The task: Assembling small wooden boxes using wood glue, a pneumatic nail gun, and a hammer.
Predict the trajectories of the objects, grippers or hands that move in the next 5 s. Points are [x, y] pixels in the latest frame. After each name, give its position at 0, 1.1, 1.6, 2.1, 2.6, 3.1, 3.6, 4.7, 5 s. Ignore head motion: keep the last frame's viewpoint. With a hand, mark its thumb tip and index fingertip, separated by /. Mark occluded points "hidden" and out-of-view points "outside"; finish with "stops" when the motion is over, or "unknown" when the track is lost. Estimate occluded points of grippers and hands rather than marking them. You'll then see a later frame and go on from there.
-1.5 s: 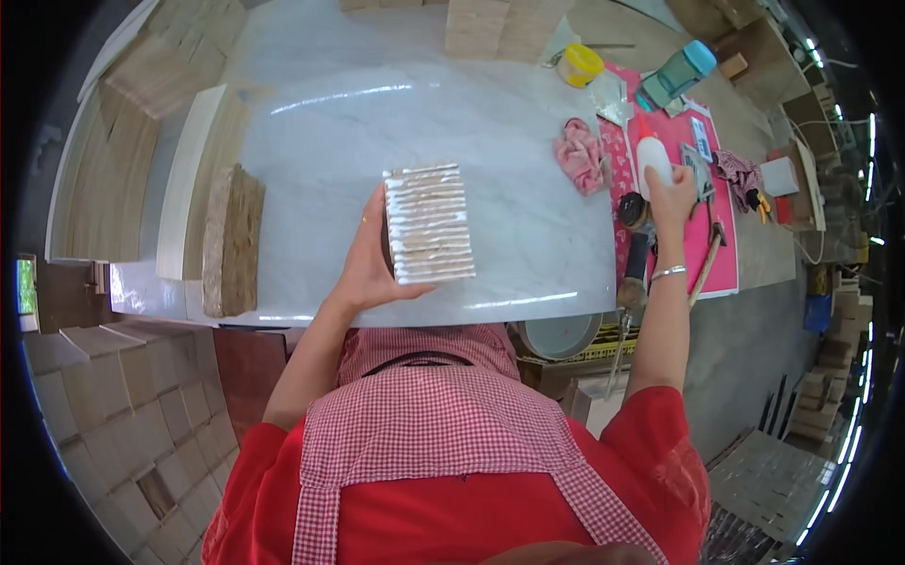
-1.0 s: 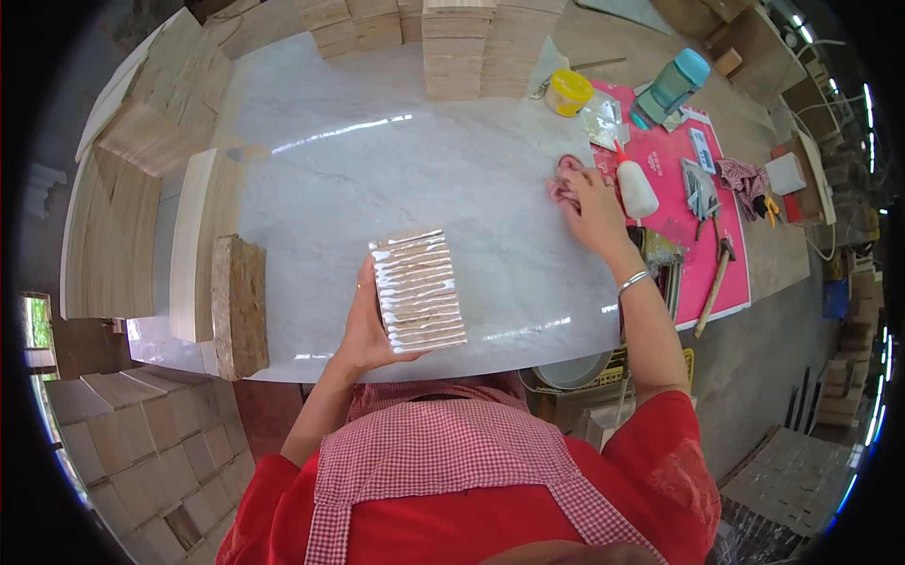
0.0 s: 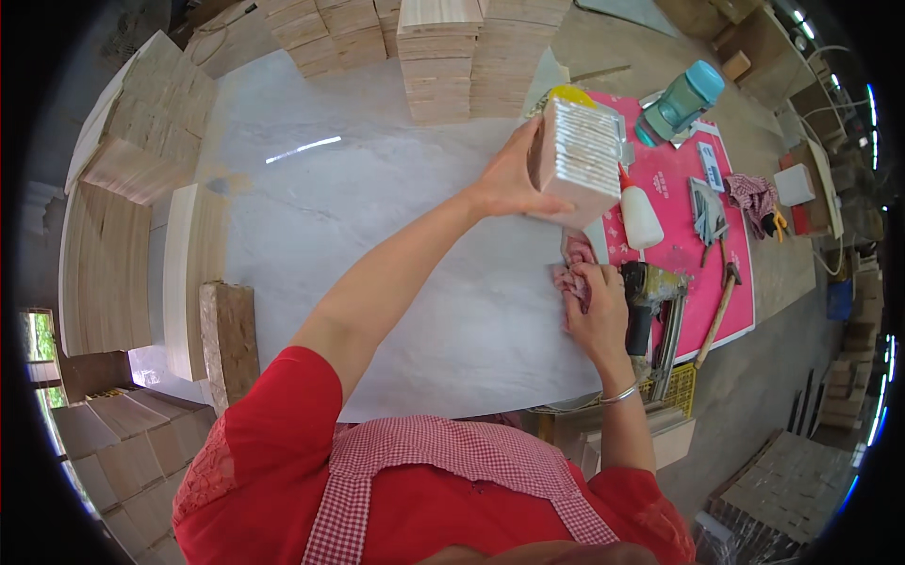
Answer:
pink rag: [574, 268] [550, 289] [557, 289] [560, 299] [537, 312] [598, 267] [591, 290] stops
small wooden end panel: hidden hidden hidden hidden hidden hidden hidden [520, 307] [489, 336]
left hand: [566, 212]/[536, 117] [541, 267]/[549, 234] [484, 283]/[539, 290] [455, 267]/[544, 291] [479, 325]/[536, 311] [467, 342]/[486, 342] [324, 323]/[330, 357] [249, 377]/[234, 315] [332, 371]/[311, 295]
right hand: [574, 294]/[581, 269] [547, 290]/[562, 266] [537, 277]/[543, 261] [573, 275]/[571, 264] [549, 274]/[547, 273] [583, 249]/[601, 232] [556, 177]/[613, 177] [515, 312]/[535, 290] [481, 351]/[492, 335]

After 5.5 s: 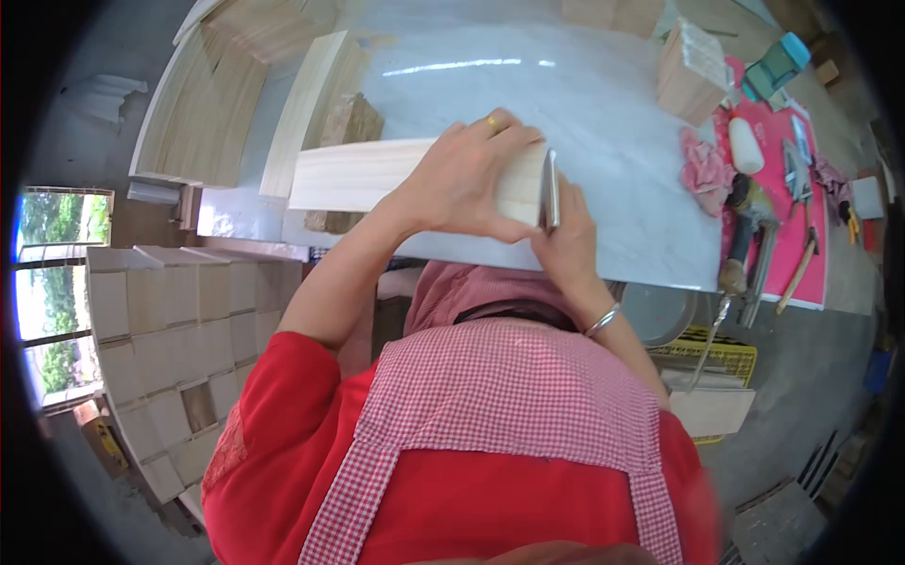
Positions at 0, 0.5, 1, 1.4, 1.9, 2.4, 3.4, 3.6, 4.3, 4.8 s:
pink rag: [706, 169] [706, 169] [706, 169] [706, 169] [706, 169] [687, 155] [699, 167] stops
right hand: [540, 210]/[556, 168] [525, 213]/[545, 165] [523, 213]/[545, 166] [520, 215]/[546, 161] [540, 240]/[551, 165] [695, 160]/[702, 160] [536, 199]/[517, 156] [534, 219]/[518, 157] [531, 222]/[536, 158] [617, 244]/[613, 234]

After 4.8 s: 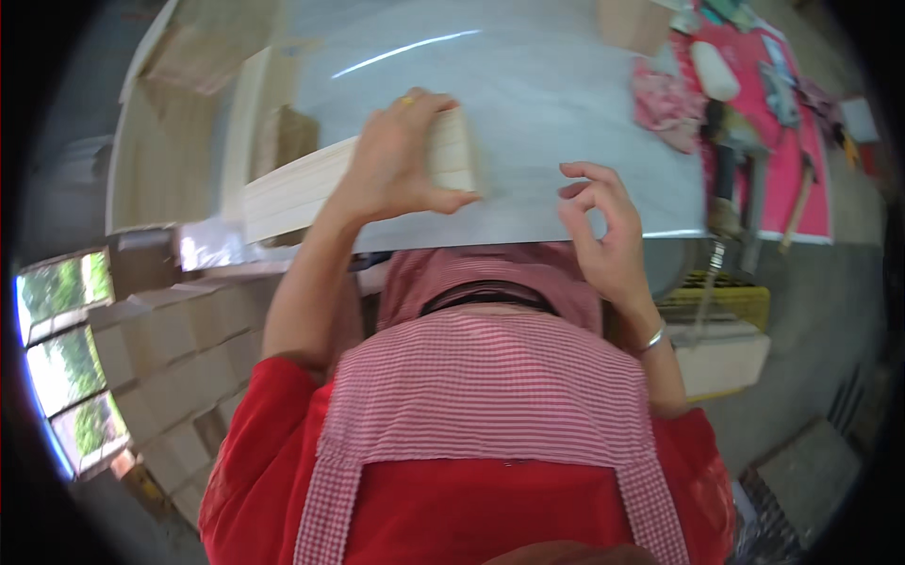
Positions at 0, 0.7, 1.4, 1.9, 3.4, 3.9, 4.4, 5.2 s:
long pale wooden plank: [359, 174] [360, 168] [366, 155] [365, 157] [347, 174] [339, 68] [438, 154] [417, 174]
small wooden end panel: [475, 158] [497, 176] [493, 183] [490, 185] [471, 190] outside hidden hidden
small wooden end panel: hidden hidden hidden hidden hidden hidden [646, 24] [656, 149]
pneumatic nail gun: [731, 158] [745, 143] [622, 140] [581, 131] [699, 77] [756, 177] stops
left hand: [467, 193]/[455, 105] [493, 180]/[475, 96] [503, 188]/[478, 104] [504, 188]/[475, 118] [474, 163]/[429, 80] [314, 59]/[316, 64] [390, 175]/[402, 169] [540, 250]/[539, 177]
right hand: [575, 205]/[571, 194] [734, 167]/[755, 157] [644, 195]/[653, 120] [619, 187]/[622, 111] [704, 121]/[719, 93] [749, 206]/[775, 180] [626, 38]/[691, 36] [629, 161]/[663, 116]

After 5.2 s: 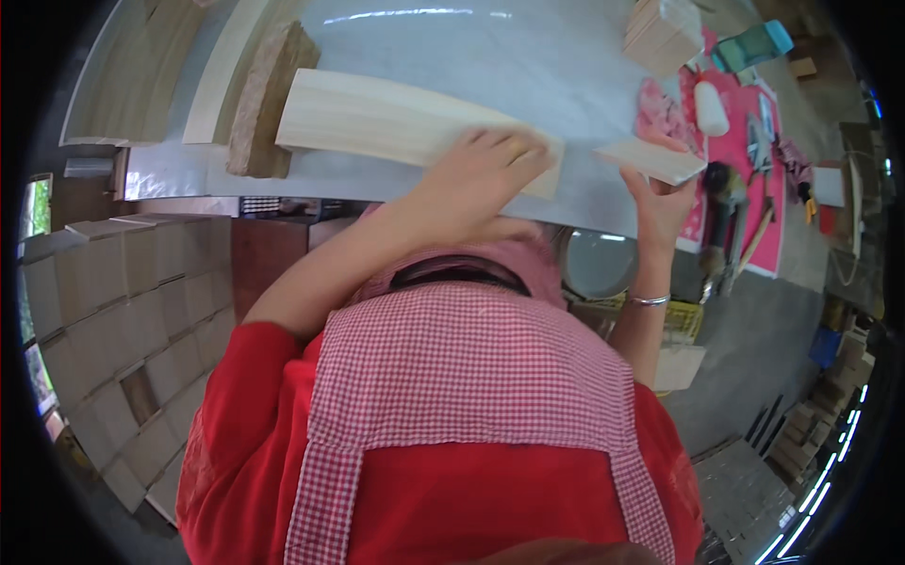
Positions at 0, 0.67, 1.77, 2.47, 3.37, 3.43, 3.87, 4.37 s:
pink rag: [662, 113] [662, 113] [662, 113] [662, 113] [661, 115] [681, 133] stops
long pale wooden plank: [421, 127] [422, 127] [448, 111] [444, 110] [449, 110] [450, 111] [458, 110] [458, 113]
small wooden end panel: [651, 160] [574, 165] hidden [563, 144] [565, 145] [564, 145] [556, 149] [555, 149]
left hand: [531, 227]/[544, 158] [535, 192]/[564, 115] [545, 176]/[567, 94] [538, 176]/[562, 93] stops
right hand: [625, 164]/[662, 134] [558, 175]/[579, 148] unknown

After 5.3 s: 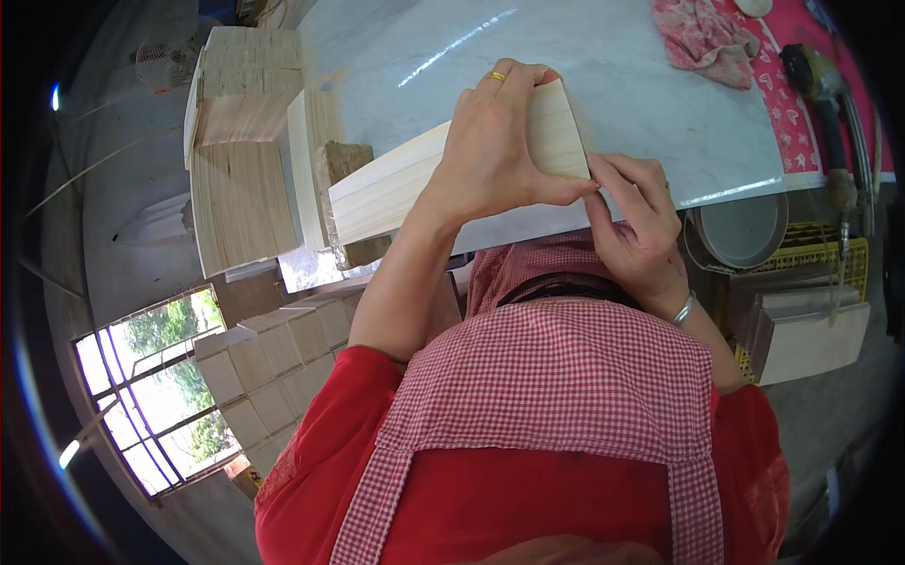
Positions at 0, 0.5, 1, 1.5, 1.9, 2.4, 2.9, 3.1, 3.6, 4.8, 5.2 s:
long pale wooden plank: [455, 165] [456, 164] [455, 165] [455, 161] [457, 162] [458, 163] [457, 161] [457, 160] [456, 161] [472, 124] [472, 114]
small wooden end panel: [584, 136] [588, 138] [584, 134] [587, 138] [587, 141] [594, 141] [590, 138] [589, 139] [597, 162] [567, 194] [571, 188]
pneumatic nail gun: [822, 102] [822, 102] [822, 102] [822, 102] [822, 102] [822, 102] [822, 102] [822, 102] [822, 102] [840, 72] [738, 121]
left hand: [577, 179]/[550, 82] [577, 178]/[548, 80] [578, 186]/[547, 84] [576, 177]/[547, 79] [576, 175]/[546, 80] [580, 176]/[548, 79] [579, 172]/[547, 78] [579, 172]/[546, 77] [584, 183]/[551, 82] [621, 167]/[579, 58] [620, 165]/[578, 61]
right hand: [594, 193]/[591, 155] [585, 190]/[595, 137] [565, 155]/[572, 85] [562, 150]/[573, 88] [556, 151]/[573, 90] [560, 155]/[573, 88] [586, 213]/[597, 159] [586, 216]/[594, 162] [559, 222]/[585, 124] unknown

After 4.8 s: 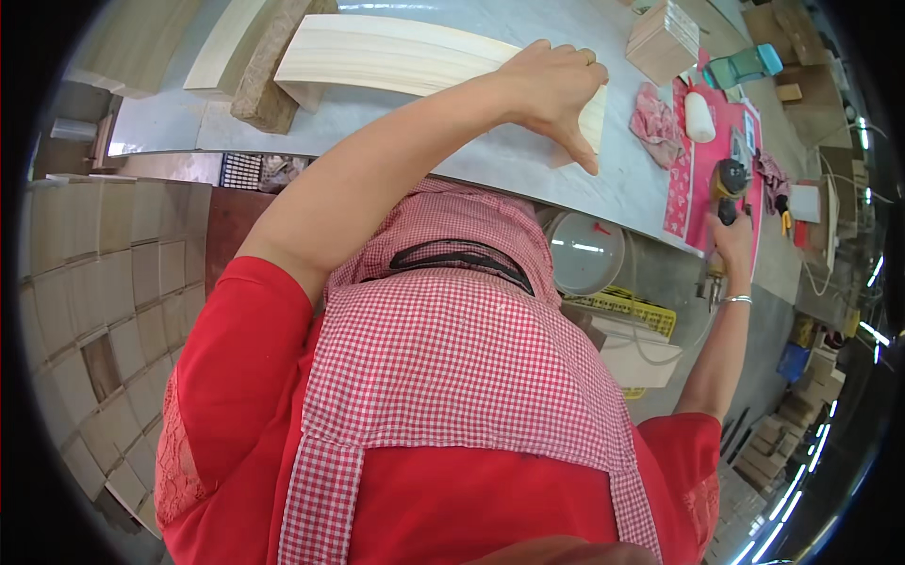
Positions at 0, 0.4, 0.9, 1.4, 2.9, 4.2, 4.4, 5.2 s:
white glue bottle with red nozzle: [699, 116] [699, 116] [699, 116] [699, 116] hidden [714, 104] [752, 113] [388, 33]
long pale wooden plank: [445, 64] [446, 58] [444, 60] [442, 65] [433, 70] [481, 116] stops
small wooden end panel: [300, 95] [302, 93] [300, 95] [300, 96] [297, 102] [338, 63] [346, 57] [346, 57]
small wooden end panel: [568, 154] [566, 152] [564, 156] [563, 156] [571, 147] [621, 129] stops
pneumatic nail gun: [730, 195] [705, 174] [694, 162] [694, 161] [715, 119] [719, 220] stops
left hand: [580, 162]/[595, 82] [574, 162]/[590, 83] [578, 163]/[588, 92] [581, 164]/[581, 102] [587, 134]/[569, 51] outside unknown
right hand: [714, 218]/[729, 211] [695, 200]/[713, 177] [691, 203]/[704, 161] [688, 204]/[706, 157] [702, 140]/[717, 124] [690, 102]/[709, 118] [734, 114]/[747, 134] [448, 70]/[499, 10]

